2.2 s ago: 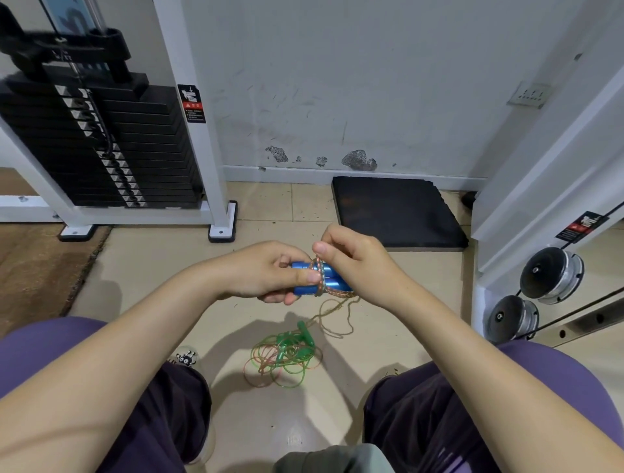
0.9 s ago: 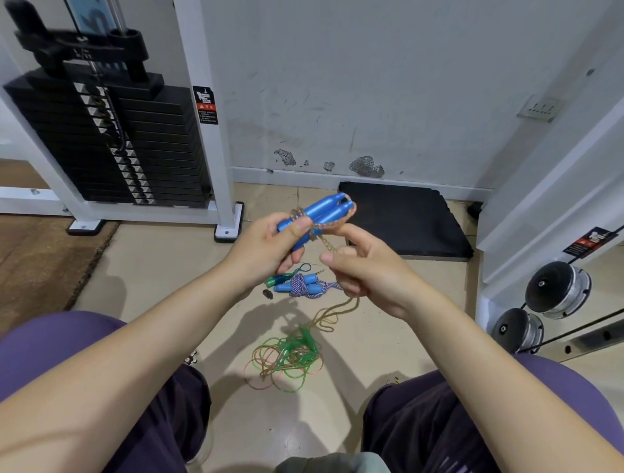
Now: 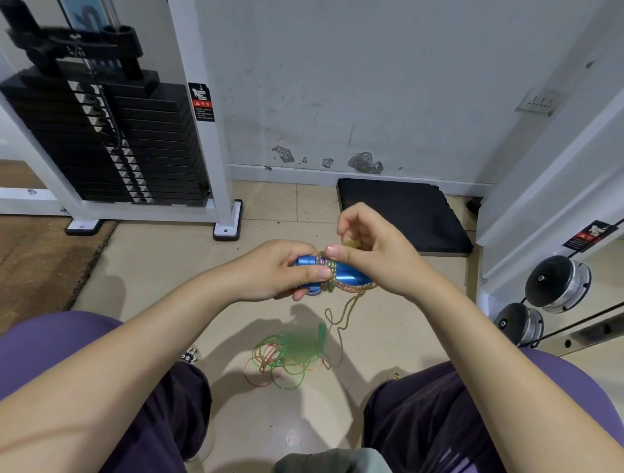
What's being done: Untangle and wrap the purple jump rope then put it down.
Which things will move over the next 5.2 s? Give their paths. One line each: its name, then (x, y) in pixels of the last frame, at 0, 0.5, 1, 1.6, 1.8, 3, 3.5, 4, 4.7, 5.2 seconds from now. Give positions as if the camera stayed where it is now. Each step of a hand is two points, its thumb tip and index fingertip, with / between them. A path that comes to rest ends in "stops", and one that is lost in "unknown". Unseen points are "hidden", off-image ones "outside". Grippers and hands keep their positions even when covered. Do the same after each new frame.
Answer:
blue-handled jump rope with multicolored cord: (330, 274) (327, 246) (288, 213) (335, 276) (333, 275) (304, 260) (323, 276) (309, 211) (282, 217) (329, 275)
left hand: (330, 269)/(314, 280) (328, 244)/(318, 259) (288, 212)/(284, 225) (337, 273)/(325, 293) (336, 274)/(319, 298) (302, 261)/(281, 273) (320, 279)/(303, 288) (302, 211)/(301, 235) (281, 219)/(272, 236) (324, 277)/(309, 285)
right hand: (325, 252)/(340, 240) (334, 228)/(321, 231) (311, 248)/(322, 268) (328, 231)/(340, 247) (325, 231)/(337, 246) (324, 241)/(333, 249) (317, 244)/(326, 248) (314, 246)/(310, 237) (308, 249)/(321, 265) (327, 234)/(339, 261)

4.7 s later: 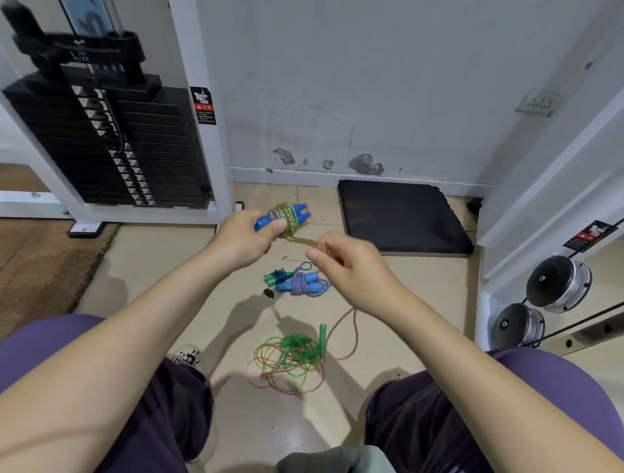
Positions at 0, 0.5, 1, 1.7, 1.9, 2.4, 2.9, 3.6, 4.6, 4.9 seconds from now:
blue-handled jump rope with multicolored cord: (284, 218) (330, 276) (329, 265) (269, 199) (302, 238) (335, 265) (317, 280) (298, 226) (307, 246) (310, 248)
left hand: (282, 221)/(274, 237) (325, 277)/(310, 286) (322, 266)/(306, 276) (264, 196)/(260, 215) (300, 237)/(288, 252) (334, 266)/(319, 280) (345, 285)/(325, 302) (314, 222)/(315, 209) (323, 238)/(308, 243) (328, 241)/(313, 246)
right hand: (309, 249)/(322, 265) (328, 235)/(340, 261) (328, 233)/(325, 250) (315, 247)/(327, 268) (321, 237)/(335, 249) (340, 226)/(348, 249) (316, 244)/(324, 265) (311, 260)/(316, 254) (348, 223)/(341, 228) (342, 224)/(332, 227)

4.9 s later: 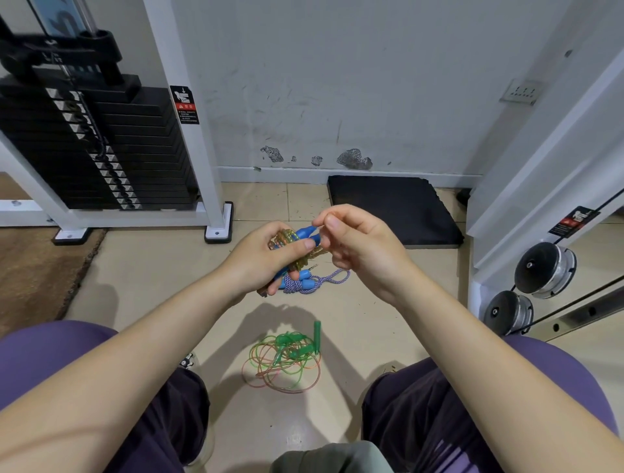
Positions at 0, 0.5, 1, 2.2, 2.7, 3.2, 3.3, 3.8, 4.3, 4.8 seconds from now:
left hand: (313, 237)/(300, 243) (318, 249)/(303, 253) (313, 239)/(299, 247) (297, 217)/(307, 231) (305, 217)/(318, 232) (308, 220)/(314, 242) (308, 221)/(315, 243) (310, 226)/(302, 242) (311, 229)/(299, 237) (315, 235)/(298, 242)
right hand: (327, 220)/(317, 224) (327, 226)/(326, 226) (307, 253)/(335, 226) (327, 229)/(330, 223) (327, 226)/(331, 218) (325, 229)/(333, 225) (324, 233)/(333, 225) (325, 226)/(335, 217) (327, 233)/(339, 216) (324, 241)/(318, 230)

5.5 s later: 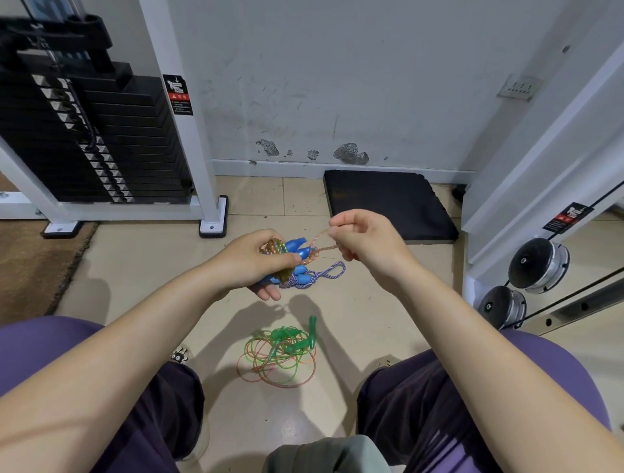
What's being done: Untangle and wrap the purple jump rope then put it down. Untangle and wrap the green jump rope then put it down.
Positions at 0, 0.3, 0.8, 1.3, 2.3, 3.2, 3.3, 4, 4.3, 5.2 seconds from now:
blue-handled jump rope with multicolored cord: (285, 257) (279, 251) (283, 243) (277, 220) (272, 268) stops
green jump rope: (286, 344) (286, 344) (286, 344) (286, 344) (286, 344) (288, 322) (285, 315) (312, 229) (287, 239) (286, 221)
left hand: (301, 258)/(288, 257) (295, 248)/(290, 240) (294, 244)/(294, 232) (284, 220)/(273, 212) (272, 268)/(259, 263) (272, 326)/(270, 325) (273, 329)/(273, 317) (251, 241)/(238, 253) (265, 230)/(260, 239) (301, 240)/(298, 240)
right hand: (332, 232)/(332, 226) (330, 228)/(340, 232) (359, 202)/(364, 215) (330, 207)/(338, 220) (306, 266)/(312, 268) (302, 305)/(303, 311) (298, 298)/(301, 305) (384, 173)/(379, 193) (333, 220)/(327, 227) (293, 254)/(303, 234)

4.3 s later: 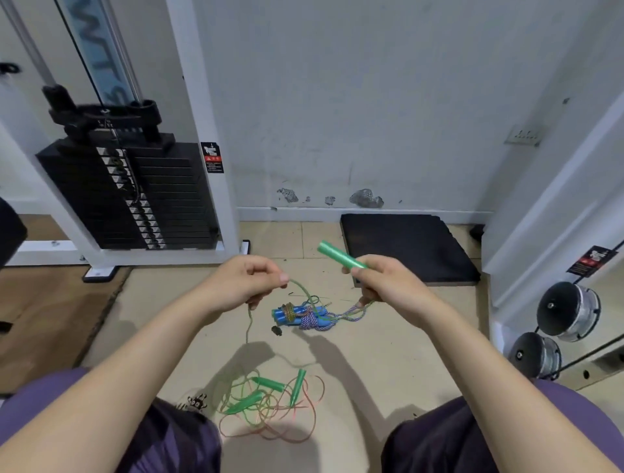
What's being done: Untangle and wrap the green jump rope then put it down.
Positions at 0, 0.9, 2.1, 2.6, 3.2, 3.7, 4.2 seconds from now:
green jump rope: (307, 288) (306, 272) (309, 285) (308, 287) (306, 285) (301, 276) (295, 276)
left hand: (288, 280)/(283, 288) (320, 290)/(318, 289) (326, 299)/(317, 304) (315, 306)/(307, 309) (316, 300)/(308, 305) (306, 292)/(302, 298) (297, 294)/(295, 299)
right hand: (351, 270)/(345, 276) (313, 302)/(323, 284) (314, 330)/(318, 309) (323, 306)/(325, 297) (320, 314)/(323, 301) (345, 292)/(346, 287) (353, 269)/(357, 277)

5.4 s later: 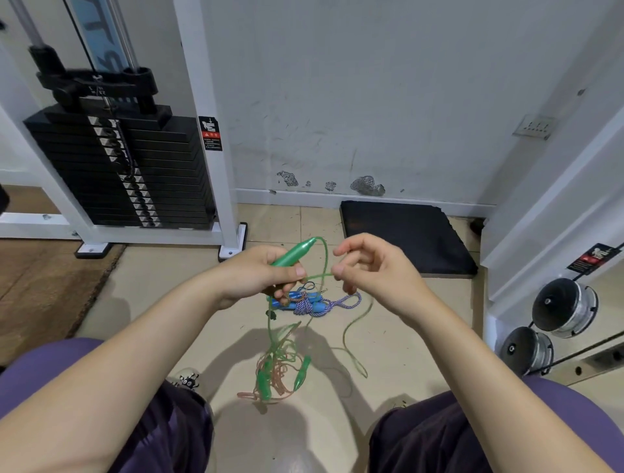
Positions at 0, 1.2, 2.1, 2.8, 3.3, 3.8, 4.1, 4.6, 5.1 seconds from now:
green jump rope: (297, 257) (300, 279) (294, 274) (301, 279) (299, 265) (295, 269) (294, 261) (299, 262) (299, 279)
red jump rope with green handles: (280, 375) (267, 371) (261, 376) (277, 396) (284, 359) (276, 381) (269, 384) (284, 381) (275, 367)
left hand: (304, 275)/(300, 280) (303, 296)/(300, 303) (297, 289)/(291, 295) (308, 302)/(311, 298) (305, 285)/(307, 283) (297, 291)/(300, 283) (303, 275)/(302, 274) (308, 278)/(308, 285) (308, 296)/(304, 301)
right hand: (334, 270)/(338, 259) (336, 259)/(341, 263) (370, 234)/(368, 238) (320, 294)/(321, 298) (322, 278)/(327, 285) (332, 284)/(340, 290) (344, 268)/(342, 277) (355, 247)/(350, 256) (347, 256)/(349, 262)

